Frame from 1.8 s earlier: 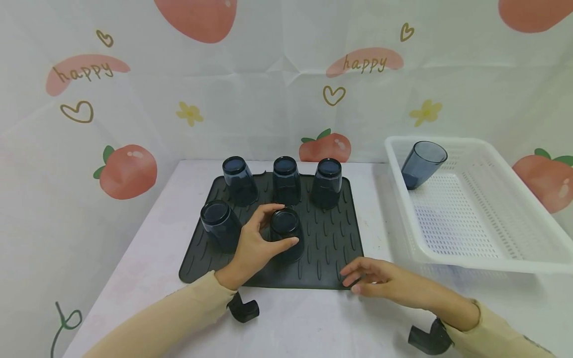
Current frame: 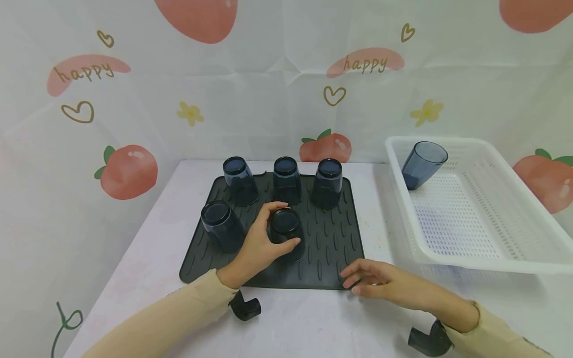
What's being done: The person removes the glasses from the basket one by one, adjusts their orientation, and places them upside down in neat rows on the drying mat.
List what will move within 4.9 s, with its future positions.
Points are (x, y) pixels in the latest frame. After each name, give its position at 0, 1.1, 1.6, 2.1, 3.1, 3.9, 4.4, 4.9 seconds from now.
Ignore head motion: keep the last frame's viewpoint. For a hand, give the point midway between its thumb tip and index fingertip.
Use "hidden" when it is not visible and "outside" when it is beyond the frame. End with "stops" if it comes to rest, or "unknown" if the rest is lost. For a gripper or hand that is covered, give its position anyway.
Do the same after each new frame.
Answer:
left hand: (290, 224) (290, 222) (290, 222) (289, 221) (286, 217) (281, 199) (313, 235) (335, 289)

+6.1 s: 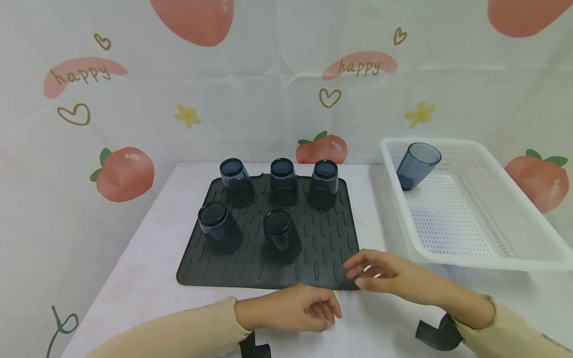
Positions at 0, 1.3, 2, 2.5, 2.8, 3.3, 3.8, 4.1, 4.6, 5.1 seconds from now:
dark blue drinking glass: (417, 166) (417, 166) (417, 166) (417, 166) (418, 166) (418, 166) (419, 170) (423, 176) (433, 168) (436, 147)
right hand: (351, 277) (447, 90) (435, 116) (424, 141) (419, 148) (418, 150) (420, 156) (423, 161) (431, 148) (435, 129)

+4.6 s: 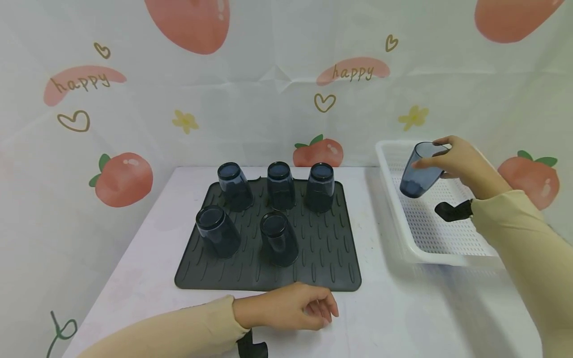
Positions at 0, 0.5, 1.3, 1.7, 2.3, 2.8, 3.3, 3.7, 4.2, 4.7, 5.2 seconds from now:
dark blue drinking glass: (423, 170) (425, 150) (391, 166) (380, 190) (367, 225) (363, 241) (359, 249) (352, 250) (346, 252) (339, 244) (333, 245)
left hand: (329, 325) (328, 323) (327, 324) (325, 323) (323, 304) (323, 257) (332, 258) (335, 256) (328, 255) (315, 242) (320, 238)
right hand: (424, 151) (426, 132) (402, 158) (392, 185) (378, 220) (373, 236) (371, 244) (369, 245) (369, 247) (359, 247) (343, 256)

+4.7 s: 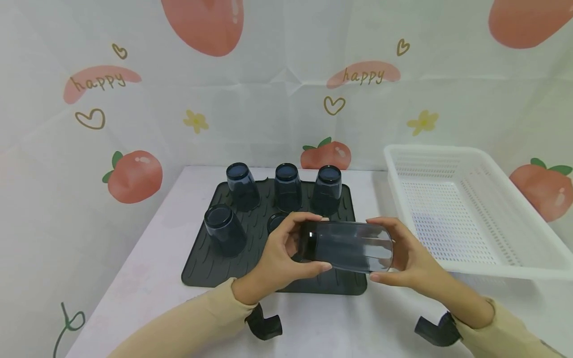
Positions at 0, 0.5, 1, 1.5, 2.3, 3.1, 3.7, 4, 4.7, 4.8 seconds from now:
dark blue drinking glass: (346, 246) (340, 247) (336, 246) (334, 243) (343, 244) (340, 240) stops
left hand: (322, 243) (328, 239) (329, 235) (328, 231) (347, 234) (347, 230) stops
right hand: (367, 250) (350, 258) (347, 261) (363, 270) (371, 277) stops

